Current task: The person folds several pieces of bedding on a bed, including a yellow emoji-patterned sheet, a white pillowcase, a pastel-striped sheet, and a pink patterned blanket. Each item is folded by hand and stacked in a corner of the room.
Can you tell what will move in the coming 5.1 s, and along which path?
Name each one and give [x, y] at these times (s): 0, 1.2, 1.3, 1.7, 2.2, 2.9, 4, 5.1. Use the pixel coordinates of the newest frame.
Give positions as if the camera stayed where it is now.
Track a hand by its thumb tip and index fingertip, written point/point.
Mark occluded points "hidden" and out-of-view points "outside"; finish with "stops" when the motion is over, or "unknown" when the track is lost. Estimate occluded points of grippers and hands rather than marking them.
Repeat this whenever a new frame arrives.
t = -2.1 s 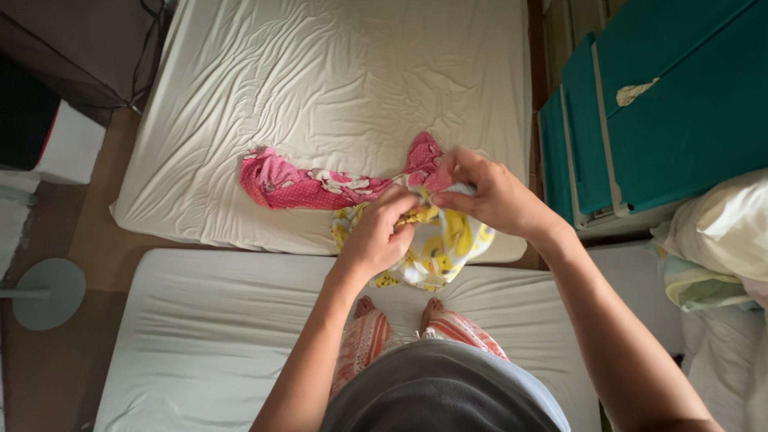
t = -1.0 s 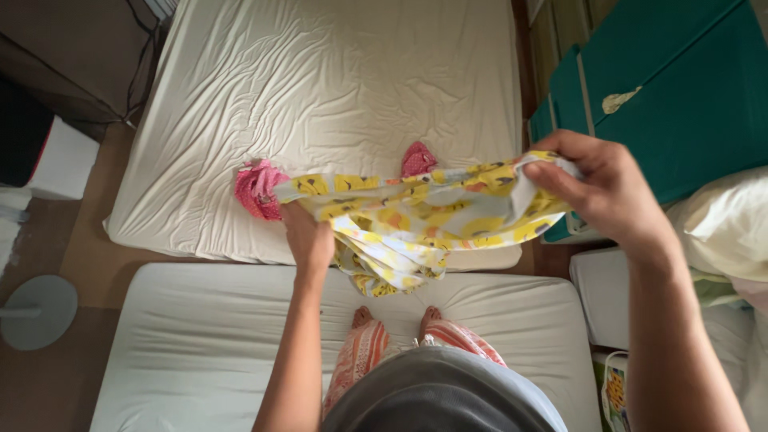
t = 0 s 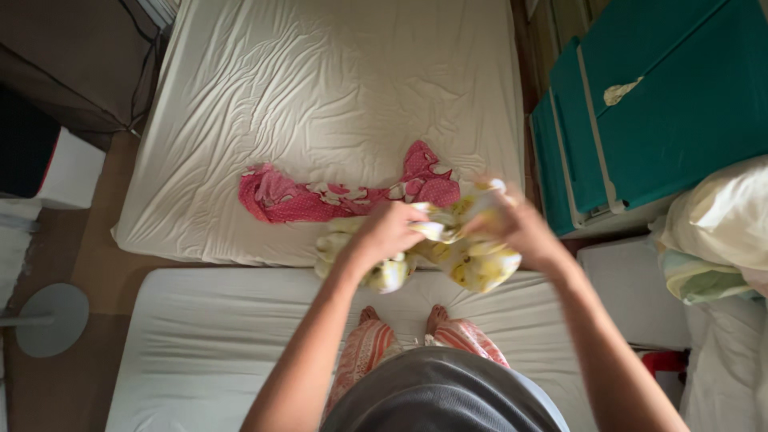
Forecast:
yellow emoji-patterned sheet: [442, 240] [486, 215] [484, 210] [449, 212] [464, 228] [475, 229] [464, 211] [426, 214]
left hand: [422, 232]/[426, 224] [278, 182]/[266, 170] [300, 183]/[288, 168] [427, 243]/[418, 227] [375, 200]/[374, 190] [450, 248]/[444, 248] [468, 251]/[474, 213] [455, 207]/[419, 171]
right hand: [479, 235]/[482, 185] [704, 181]/[709, 168] [683, 179]/[684, 156] [533, 195]/[534, 180] [553, 203]/[551, 190] [574, 185]/[572, 174] [575, 179]/[570, 182] [476, 240]/[465, 219]

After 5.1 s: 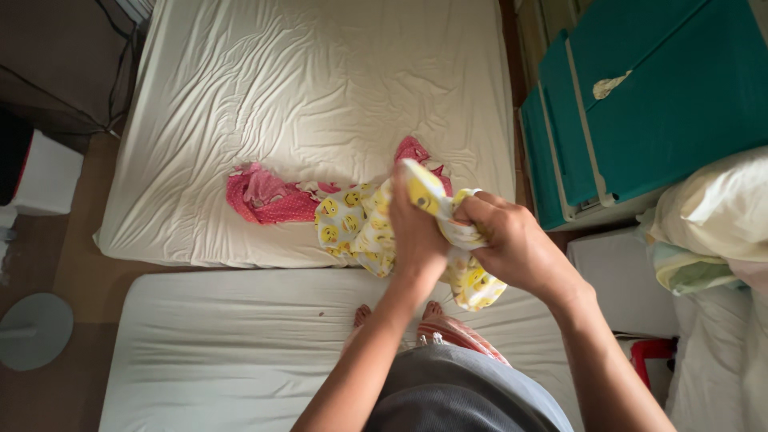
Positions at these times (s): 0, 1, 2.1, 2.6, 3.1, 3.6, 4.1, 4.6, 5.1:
yellow emoji-patterned sheet: [422, 216] [445, 241] [398, 267] [398, 260] [388, 249] [404, 250] [473, 231] [540, 240] [566, 277]
left hand: [451, 208]/[413, 172] [368, 217]/[366, 220] [437, 249]/[429, 260] [417, 245]/[406, 237] [374, 227]/[357, 217] [336, 232]/[337, 225] [424, 249]/[425, 239] [417, 275]/[422, 268] [437, 246]/[443, 234]
right hand: [475, 243]/[464, 221] [537, 201]/[540, 193] [426, 261]/[415, 223] [423, 242]/[412, 219] [410, 262]/[409, 243] [457, 228]/[457, 220] [562, 210]/[571, 206] [666, 196]/[674, 187] [729, 225]/[735, 212]

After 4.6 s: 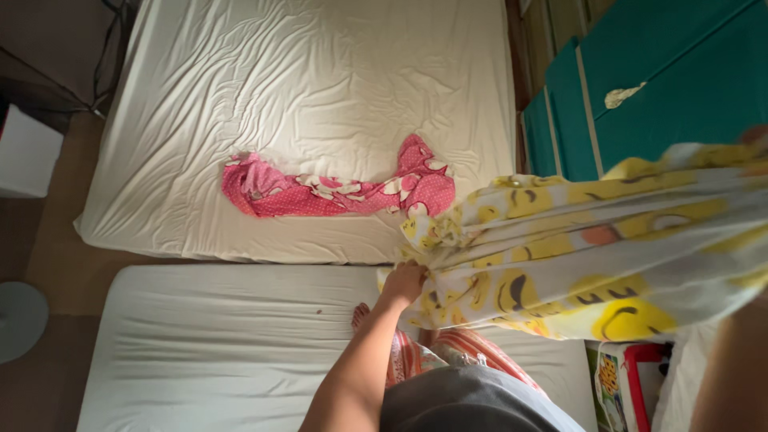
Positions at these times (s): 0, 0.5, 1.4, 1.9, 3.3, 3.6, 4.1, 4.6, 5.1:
yellow emoji-patterned sheet: [564, 246] [588, 284] [527, 251] [455, 250] [430, 256] [428, 258] [407, 229] [361, 216] [365, 219]
left hand: [425, 276]/[429, 269] [448, 247]/[453, 236] [347, 209]/[348, 205] [349, 251]/[344, 260] [420, 261]/[414, 226] [408, 229]/[415, 200] [365, 177]/[382, 137] [217, 133]/[235, 81] [174, 169]/[181, 118]
right hand: [720, 210]/[729, 202] outside [737, 189]/[741, 180] [545, 225]/[546, 212] [437, 277]/[430, 252] [446, 249]/[432, 238] [406, 319]/[388, 297] [516, 303]/[518, 291] [560, 267]/[551, 259]

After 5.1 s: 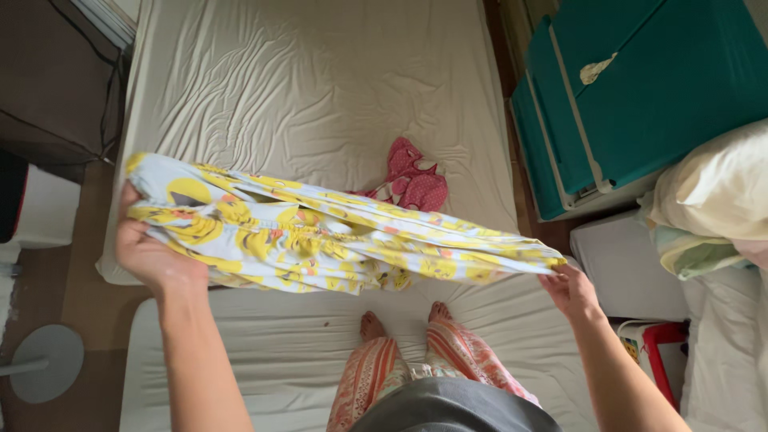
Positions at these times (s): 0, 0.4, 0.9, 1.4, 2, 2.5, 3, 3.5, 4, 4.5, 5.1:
yellow emoji-patterned sheet: [336, 234] [362, 233] [387, 243] [417, 241] [386, 241] [400, 194] [406, 231] [371, 248] [388, 228] [416, 254] [442, 218]
left hand: [136, 214]/[139, 166] [235, 218]/[242, 181] [185, 233]/[181, 214] [170, 257]/[171, 247] [164, 196]/[187, 188] [374, 187]/[369, 184] [388, 232]/[396, 198] [297, 214]/[304, 185] [296, 239]/[295, 218] [410, 228]/[421, 213] [438, 274]/[423, 221]
right hand: [552, 256]/[544, 248] [512, 246]/[491, 245] [659, 221]/[663, 215] [754, 166]/[735, 150] [563, 198]/[576, 191] [436, 176]/[429, 182] [428, 235]/[419, 162] [466, 235]/[463, 216] [474, 211]/[468, 191] [431, 257]/[427, 218] [450, 178]/[445, 153]

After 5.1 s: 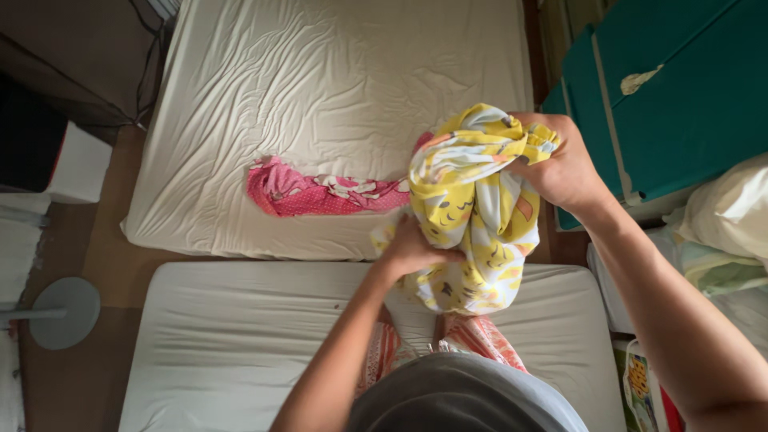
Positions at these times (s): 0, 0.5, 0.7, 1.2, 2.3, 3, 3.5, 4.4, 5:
yellow emoji-patterned sheet: [474, 204] [489, 190] [527, 167] [434, 230] [468, 200] [433, 188] [418, 210] [556, 223] outside
left hand: [461, 261]/[451, 207] [366, 215]/[369, 206] [365, 166]/[382, 176] [287, 114]/[335, 138] [334, 127]/[353, 133] [409, 142]/[413, 129] [408, 123]/[401, 117] [432, 197]/[475, 211] [670, 268]/[661, 274]
right hand: [492, 161]/[490, 137] [606, 168]/[605, 137] [717, 48]/[666, 49] [579, 157]/[539, 184] [600, 125]/[605, 143] [449, 168]/[428, 124] [457, 168]/[470, 157] [700, 276]/[664, 243] outside

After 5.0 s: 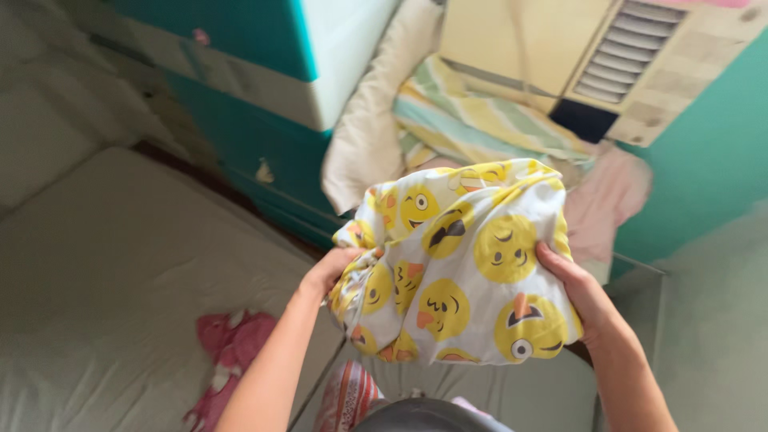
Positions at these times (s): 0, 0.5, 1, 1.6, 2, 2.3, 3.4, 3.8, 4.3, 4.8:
yellow emoji-patterned sheet: [456, 264] [476, 154] [433, 47] outside outside [420, 3] [419, 19] [410, 32] hidden hidden
left hand: [377, 251]/[383, 255] [392, 112]/[392, 103] [418, 60]/[423, 38] outside [412, 40]/[400, 9] [378, 30]/[395, 28] [408, 93]/[411, 61] [357, 177]/[354, 162] [303, 307]/[288, 300] [276, 414]/[275, 409]
right hand: [544, 247]/[520, 243] [554, 198]/[540, 198] [437, 87]/[438, 78] outside [435, 16]/[435, 5] [417, 42]/[424, 29] [410, 136]/[410, 95] [376, 201]/[355, 174] [313, 307]/[295, 300] [288, 355]/[296, 364]

